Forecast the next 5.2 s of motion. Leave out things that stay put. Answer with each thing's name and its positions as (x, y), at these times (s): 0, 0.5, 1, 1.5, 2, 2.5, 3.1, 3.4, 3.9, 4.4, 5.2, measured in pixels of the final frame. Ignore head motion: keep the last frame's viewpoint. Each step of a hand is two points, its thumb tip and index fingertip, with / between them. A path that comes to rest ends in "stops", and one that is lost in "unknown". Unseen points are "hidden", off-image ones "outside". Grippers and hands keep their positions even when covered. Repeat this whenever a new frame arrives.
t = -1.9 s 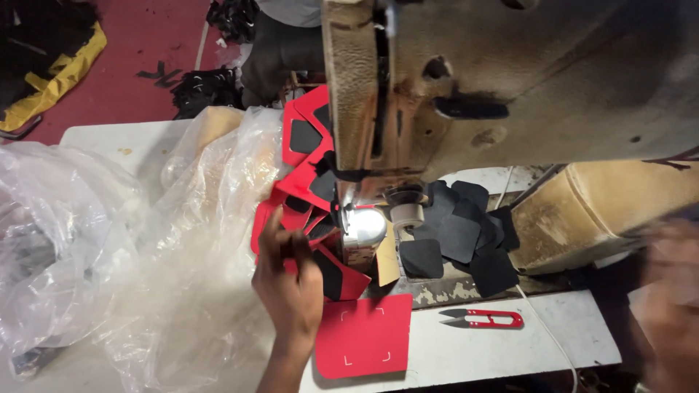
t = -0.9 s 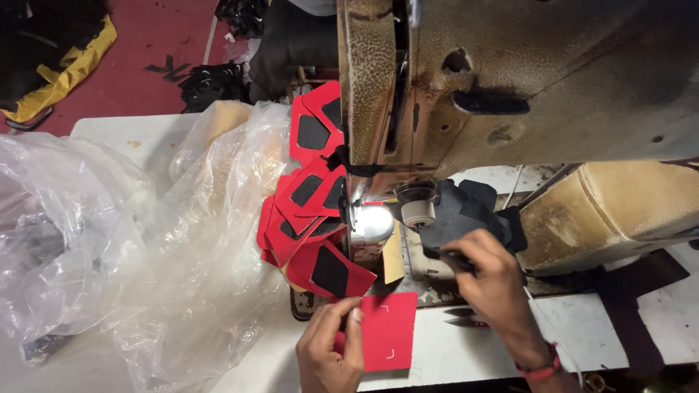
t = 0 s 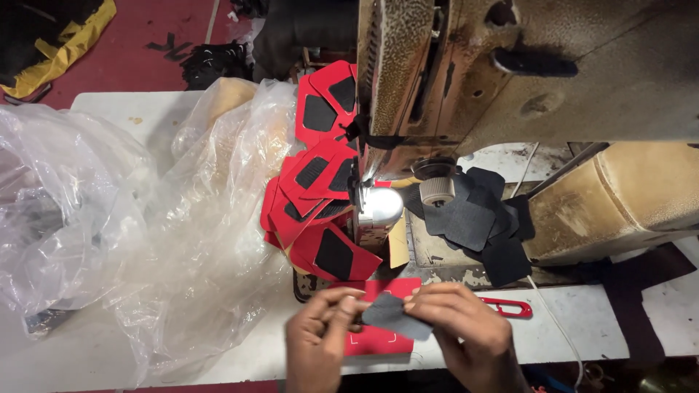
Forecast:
black square patch: (395, 316) (398, 297) (412, 289) (404, 300) (399, 307) (383, 324) (384, 327) (390, 329) (397, 330) (385, 316) (380, 318)
red fabric panel: (371, 322) (371, 322) (371, 322) (371, 322) (362, 305) (364, 312) (370, 316) (375, 317) (361, 319) (367, 312) (371, 313)
left hand: (349, 305)/(358, 296) (339, 312)/(337, 289) (129, 331)/(88, 323) (345, 314)/(312, 292) (343, 311)/(330, 316) (364, 332)/(351, 302) (361, 328)/(348, 304) (368, 328)/(355, 306) (349, 318)/(347, 303) (364, 324)/(346, 299) (357, 318)/(353, 306)
right hand: (424, 327)/(408, 312) (418, 306)/(413, 278) (435, 295)/(425, 284) (427, 302)/(427, 269) (416, 333)/(410, 295) (404, 354)/(399, 307) (408, 354)/(403, 311) (411, 339)/(404, 308) (419, 342)/(401, 330) (399, 343)/(390, 315) (408, 329)/(408, 290)

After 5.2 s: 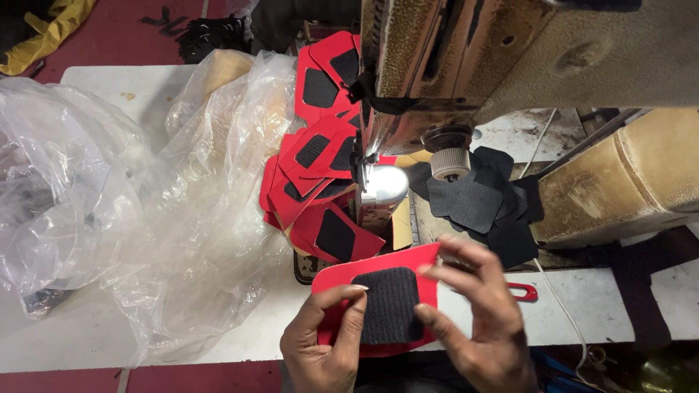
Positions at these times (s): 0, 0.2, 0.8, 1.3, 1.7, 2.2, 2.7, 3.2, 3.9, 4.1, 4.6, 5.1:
black square patch: (388, 306) (389, 307) (393, 308) (392, 306) (393, 308) (390, 307) (382, 299) (363, 232) (342, 211) (342, 211) (369, 272) (371, 270)
red fabric panel: (377, 300) (377, 300) (387, 305) (388, 304) (388, 306) (386, 305) (381, 296) (363, 233) (346, 214) (346, 215) (373, 270) (374, 269)
left hand: (362, 305)/(358, 293) (364, 304)/(364, 288) (369, 306)/(370, 288) (372, 318)/(372, 289) (372, 320)/(373, 291) (371, 319)/(375, 297) (361, 308)/(365, 285) (342, 221)/(356, 208) (337, 195)/(342, 177) (337, 195)/(339, 177) (348, 266)/(348, 230) (353, 276)/(359, 249)
right hand: (416, 316)/(416, 277) (426, 304)/(433, 238) (416, 308)/(410, 285) (416, 309)/(409, 289) (416, 311)/(409, 289) (414, 312)/(408, 288) (412, 307)/(403, 282) (409, 239)/(414, 199) (371, 230)/(357, 225) (371, 229)/(356, 224) (402, 261)/(401, 238) (401, 281)/(400, 247)

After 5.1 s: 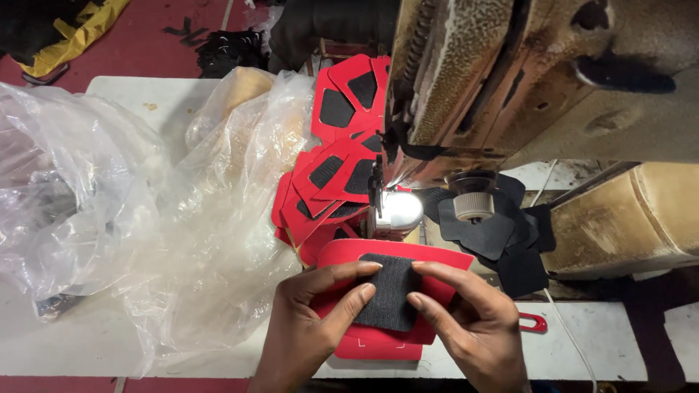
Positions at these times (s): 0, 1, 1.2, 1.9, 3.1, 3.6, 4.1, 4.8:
black square patch: (387, 293) (389, 292) (386, 301) (354, 229) (350, 213) (351, 198) (345, 211) (351, 210)
red fabric panel: (389, 290) (389, 289) (383, 295) (356, 231) (350, 218) (353, 202) (350, 213) (349, 210)
left hand: (369, 298)/(376, 271) (372, 301)/(377, 274) (361, 302)/(378, 281) (347, 213)/(353, 197) (344, 199)/(352, 184) (345, 186)/(357, 174) (325, 210)/(343, 193) (331, 223)/(341, 193)
right hand: (415, 305)/(415, 270) (416, 294)/(431, 231) (422, 285)/(412, 273) (383, 244)/(372, 253) (377, 239)/(358, 238) (376, 237)/(363, 251) (401, 233)/(392, 248) (391, 254)/(392, 226)

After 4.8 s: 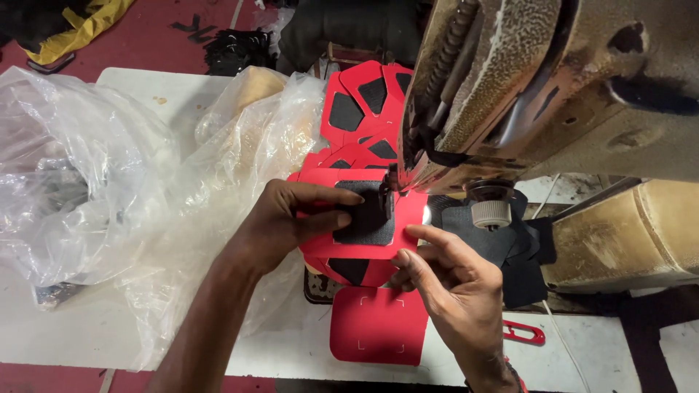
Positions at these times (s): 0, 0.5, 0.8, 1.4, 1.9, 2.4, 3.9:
black square patch: (364, 213) (361, 199) (355, 218) (360, 213) (359, 199) (355, 223) (353, 200)
red fabric panel: (362, 213) (358, 200) (355, 217) (361, 215) (359, 205) (353, 226) (354, 203)
left hand: (343, 225)/(354, 195) (344, 213)/(353, 189) (354, 247)/(348, 223) (339, 236)/(326, 211) (353, 213)/(370, 186) (358, 247)/(354, 218) (343, 234)/(342, 196)
right hand: (403, 259)/(405, 231) (405, 266)/(408, 230) (413, 278)/(417, 241) (391, 271)/(396, 248) (391, 256)/(393, 237) (419, 240)/(415, 222) (415, 243)/(417, 213)

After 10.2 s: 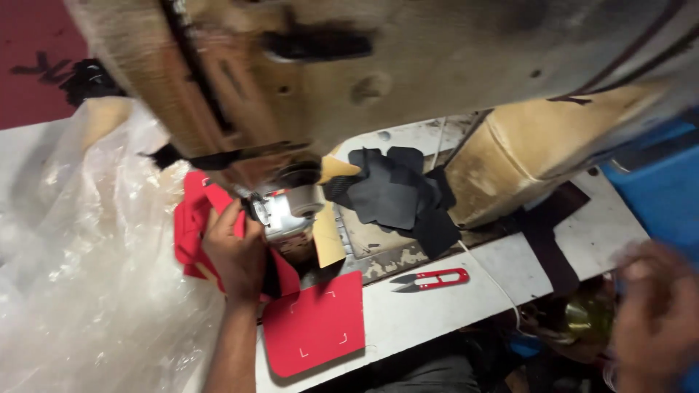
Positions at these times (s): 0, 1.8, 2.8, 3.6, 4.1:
black square patch: hidden (260, 189) (216, 217) (217, 215) hidden
red fabric panel: (221, 204) (251, 191) (211, 215) stops
metal hammer tool with round head: hidden hidden (316, 337) (215, 270) (202, 272)
left hand: (250, 217)/(248, 200) (269, 208)/(270, 197) (220, 218)/(260, 182) (227, 215)/(264, 188) (209, 210)/(248, 209)

